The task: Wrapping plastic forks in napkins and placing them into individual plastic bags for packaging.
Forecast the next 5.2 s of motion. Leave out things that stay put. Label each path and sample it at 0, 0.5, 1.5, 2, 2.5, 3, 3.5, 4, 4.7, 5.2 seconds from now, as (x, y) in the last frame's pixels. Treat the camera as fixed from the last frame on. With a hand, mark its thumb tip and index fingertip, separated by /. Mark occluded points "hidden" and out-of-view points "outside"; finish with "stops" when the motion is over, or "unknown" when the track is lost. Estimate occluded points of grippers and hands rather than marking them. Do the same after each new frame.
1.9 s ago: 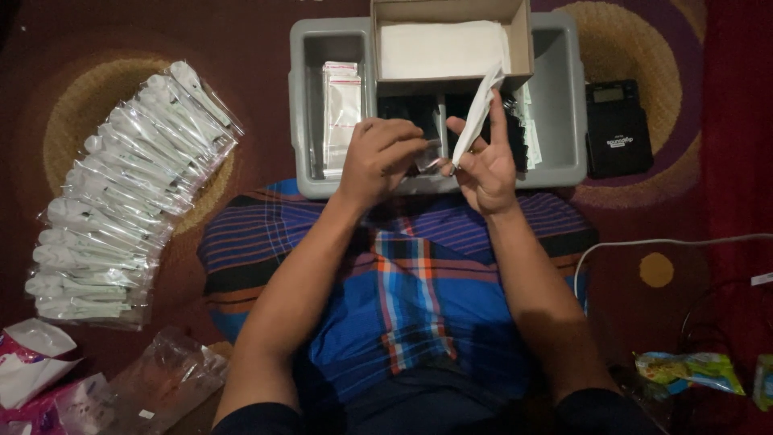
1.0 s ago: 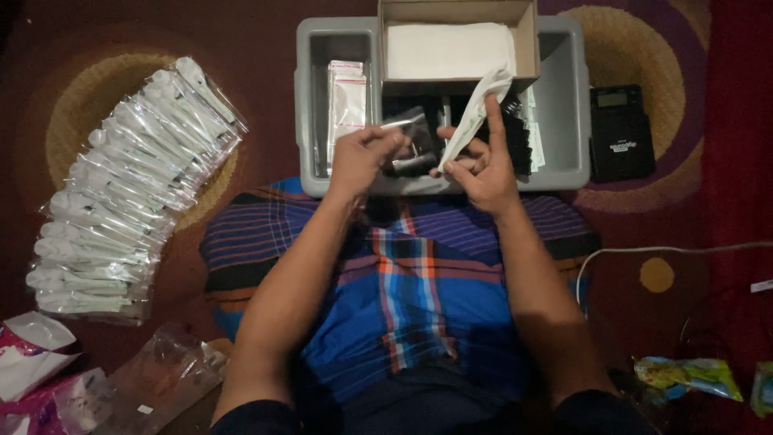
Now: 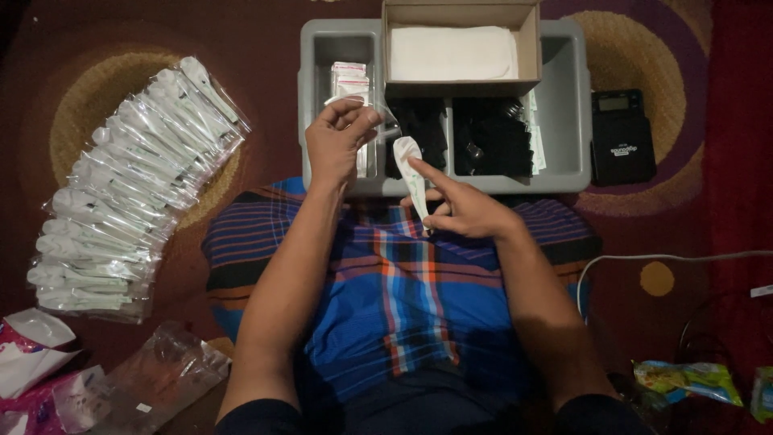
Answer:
napkin-wrapped plastic cutlery: (414, 180) (414, 183) (413, 176) (409, 176) (414, 173) (419, 164) (422, 160) (423, 154) stops
clear plastic bag: (378, 122) (382, 127) (385, 127) (398, 133) (404, 140) (410, 139) (414, 136) stops
left hand: (376, 114)/(358, 105) (385, 115)/(367, 107) (388, 120)/(375, 112) (395, 122)/(379, 114) (405, 130)/(390, 118) (410, 135)/(394, 124) (414, 141)/(399, 130) (409, 144)/(397, 129) (401, 151)/(388, 109) (397, 149)/(389, 107)
right hand: (429, 219)/(410, 155) (429, 223)/(409, 158) (426, 216)/(410, 153) (421, 218)/(407, 154) (425, 214)/(414, 147) (429, 207)/(435, 137) (429, 204)/(448, 120) (430, 198)/(451, 119) (436, 192)/(450, 122) (438, 193)/(446, 124)

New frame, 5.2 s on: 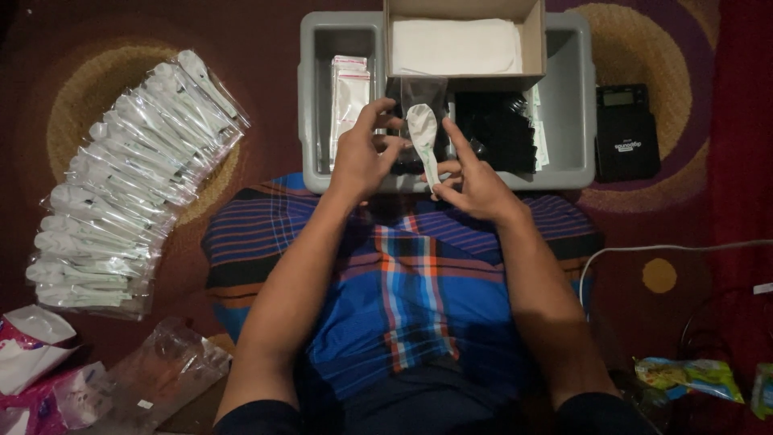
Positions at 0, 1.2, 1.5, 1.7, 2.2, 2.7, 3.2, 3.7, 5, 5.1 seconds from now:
napkin-wrapped plastic cutlery: (426, 146) (426, 148) (426, 147) (425, 149) (425, 149) (439, 134) (426, 145) (421, 139) (407, 111) (408, 110)
clear plastic bag: (422, 127) (427, 126) (426, 125) (425, 123) (425, 126) (438, 122) (422, 129) (417, 125) (404, 111) (406, 112)
left hand: (400, 144)/(392, 101) (414, 139)/(413, 136) (414, 138)/(411, 133) (412, 139)/(413, 134) (415, 137)/(413, 132) (430, 153)/(426, 148) (423, 143)/(407, 114) (419, 145)/(408, 122) (413, 142)/(398, 118) (415, 144)/(400, 119)
right hand: (440, 189)/(450, 119) (438, 190)/(431, 139) (437, 189)/(432, 138) (437, 191)/(432, 139) (436, 192)/(432, 138) (441, 183)/(450, 127) (432, 191)/(437, 135) (429, 186)/(456, 113) (423, 177)/(435, 134) (422, 177)/(435, 133)

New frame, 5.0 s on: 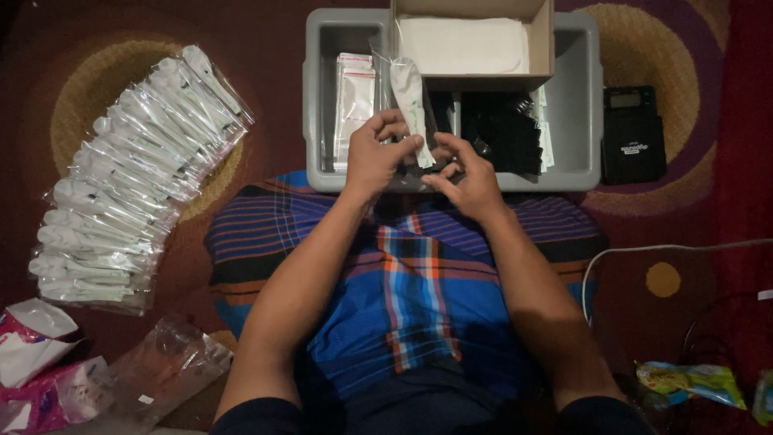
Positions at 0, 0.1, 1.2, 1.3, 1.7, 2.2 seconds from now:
napkin-wrapped plastic cutlery: (413, 111) (415, 110) (424, 104) (424, 104) (426, 105) (442, 127)
clear plastic bag: (411, 111) (412, 111) (423, 108) (423, 108) (425, 110) (441, 134)
left hand: (419, 142)/(404, 117) (421, 144)/(407, 119) (432, 158)/(423, 133) (433, 159)/(423, 134) (434, 164)/(424, 145) (443, 180)/(437, 139)
right hand: (428, 178)/(441, 134) (427, 177)/(442, 133) (434, 170)/(450, 128) (434, 170)/(450, 127) (436, 171)/(450, 131) (471, 138)/(458, 126)

